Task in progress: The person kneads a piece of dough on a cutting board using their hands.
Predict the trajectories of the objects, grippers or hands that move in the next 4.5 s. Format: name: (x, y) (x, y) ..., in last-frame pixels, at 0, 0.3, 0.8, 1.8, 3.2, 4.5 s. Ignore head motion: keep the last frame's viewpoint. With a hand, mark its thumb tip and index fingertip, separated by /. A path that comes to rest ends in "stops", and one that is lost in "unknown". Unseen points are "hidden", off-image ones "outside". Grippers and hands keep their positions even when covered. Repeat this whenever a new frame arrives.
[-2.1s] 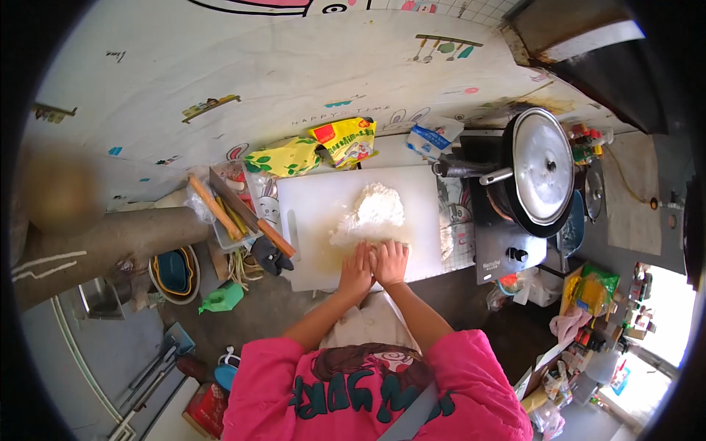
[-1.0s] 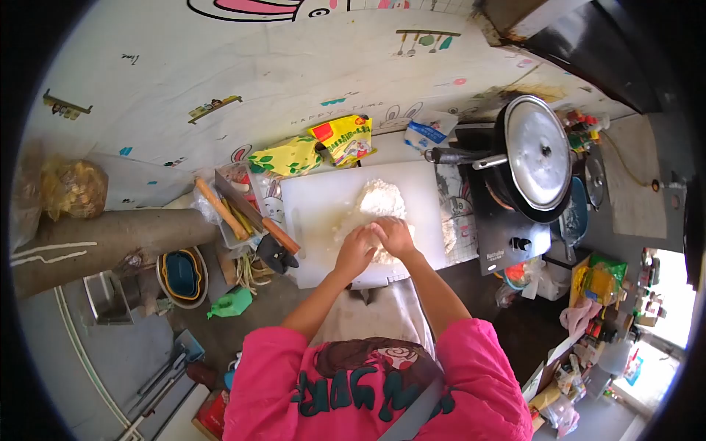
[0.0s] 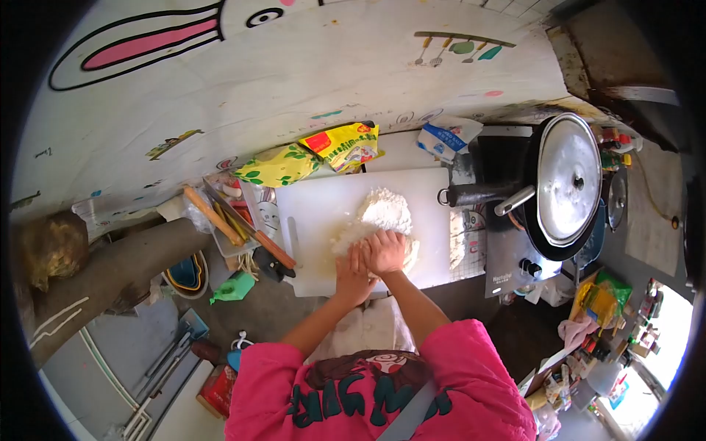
pale piece of dough: (383, 252) (384, 251) (386, 255) (350, 260) (368, 268) (368, 256)
left hand: (376, 279)/(362, 247) (374, 278)/(361, 247) (377, 263)/(363, 238) (349, 266)/(339, 259) (367, 275)/(360, 256) (368, 262)/(357, 242)
right hand: (365, 243)/(370, 242) (358, 244)/(368, 233) (398, 247)/(418, 238) (329, 259)/(347, 251) (371, 266)/(380, 257) (370, 239)/(373, 237)

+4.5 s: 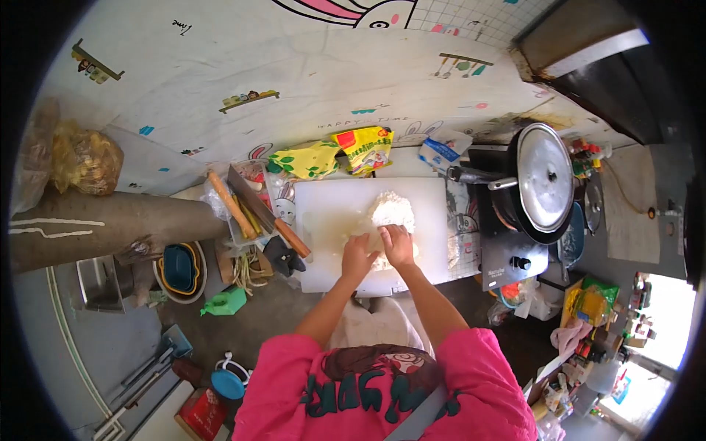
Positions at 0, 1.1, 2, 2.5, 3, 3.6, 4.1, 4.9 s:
pale piece of dough: (378, 247) (378, 241) (388, 253) (382, 243) (385, 247) (412, 227) (395, 241) (383, 243)
left hand: (378, 253)/(368, 235) (371, 261)/(354, 241) (363, 283)/(362, 256) (364, 269)/(359, 240) (372, 248)/(357, 229) (410, 240)/(394, 227) (396, 249)/(388, 252) (382, 264)/(370, 258)
right hand: (381, 230)/(383, 231) (365, 224)/(370, 221) (364, 255)/(366, 245) (364, 227)/(368, 226) (401, 238)/(413, 232) (424, 217)/(432, 207) (395, 217)/(399, 216) (377, 226)/(381, 225)

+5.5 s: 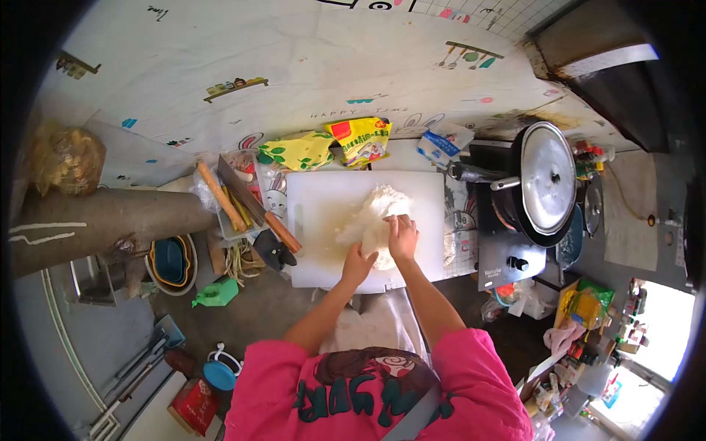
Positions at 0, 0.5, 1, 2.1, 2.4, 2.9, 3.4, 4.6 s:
pale piece of dough: (381, 243) (381, 250) (380, 237) (385, 257) (386, 244) (390, 236) (390, 245) (388, 237)
left hand: (376, 255)/(366, 245) (371, 261)/(363, 241) (373, 255)/(367, 236) (372, 292)/(372, 267) (376, 289)/(367, 259) (382, 275)/(368, 242) (371, 262)/(370, 235) (378, 285)/(374, 254)
right hand: (391, 221)/(389, 223) (370, 246)/(380, 242) (367, 229)/(373, 221) (370, 257)/(380, 257) (367, 247)/(374, 242) (370, 228)/(372, 221) (371, 236)/(376, 234) (367, 235)/(371, 231)

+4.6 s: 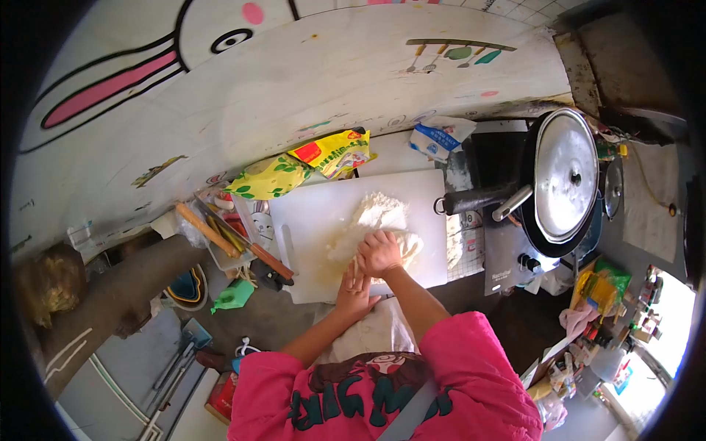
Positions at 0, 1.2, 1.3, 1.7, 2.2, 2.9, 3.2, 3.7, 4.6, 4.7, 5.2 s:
pale piece of dough: (384, 250) (382, 262) (378, 268) (373, 274) (377, 260) (373, 258) (372, 272) (375, 270) (371, 259) (371, 262) (375, 275)
left hand: (378, 298)/(370, 268) (373, 266)/(364, 261) (371, 271)/(364, 270) (364, 284)/(356, 272) (367, 280)/(357, 256) (371, 293)/(362, 271) (370, 295)/(362, 272) (361, 303)/(354, 274) (366, 302)/(358, 277) (365, 303)/(357, 277) (363, 309)/(355, 279)
right hand: (360, 254)/(363, 249) (389, 259)/(402, 249) (383, 267)/(394, 259) (350, 268)/(365, 259) (362, 244)/(369, 236) (368, 229)/(371, 227) (362, 258)/(369, 259) (354, 259)/(354, 251) (351, 233)/(359, 227) (351, 243)/(361, 235) (348, 276)/(364, 271)

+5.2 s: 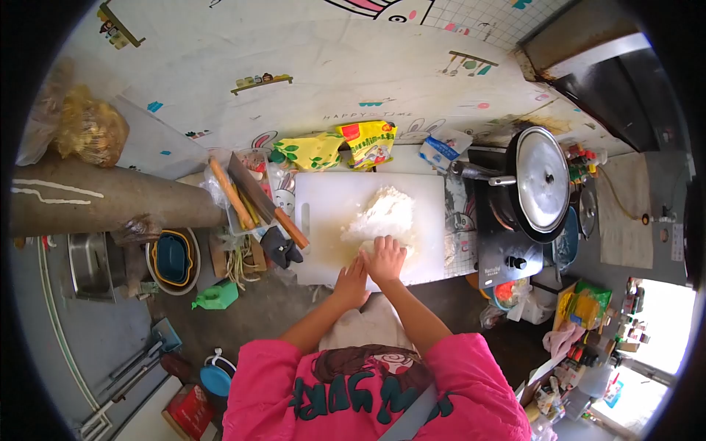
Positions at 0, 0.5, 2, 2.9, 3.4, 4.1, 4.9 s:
pale piece of dough: (385, 252) (379, 241) (384, 247) (379, 239) (384, 245) (380, 245) (378, 231)
left hand: (368, 291)/(365, 258) (365, 291)/(366, 262) (363, 289)/(363, 261) (367, 279)/(365, 258) (373, 246)/(359, 228) (372, 257)/(361, 236) (371, 253)/(362, 243)
right hand: (363, 249)/(378, 245) (358, 229)/(369, 222) (357, 244)/(366, 239) (358, 225)/(364, 223) (395, 244)/(416, 233) (377, 238)/(389, 230) (380, 209)/(386, 208)

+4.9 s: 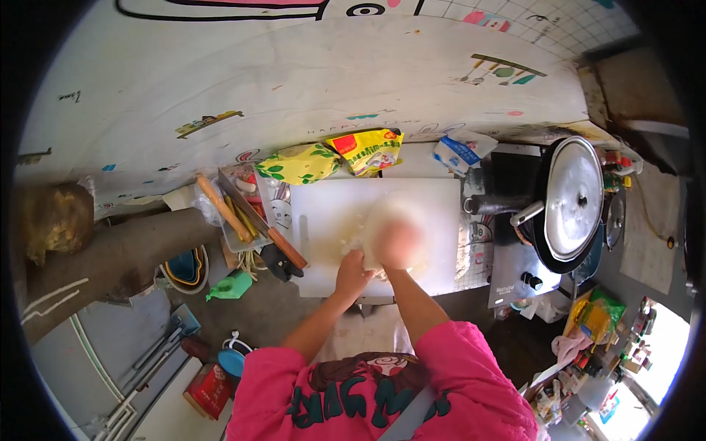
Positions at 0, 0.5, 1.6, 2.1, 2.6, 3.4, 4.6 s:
pale piece of dough: (382, 249) (385, 249) (380, 253) (380, 254) (385, 259) (388, 258) (386, 264)
right hand: (384, 225)/(391, 223) (388, 224)/(396, 218) (361, 249)/(371, 238) (365, 241)/(372, 226) (365, 258)/(371, 242) (355, 250)/(362, 243) (380, 249)/(383, 244)

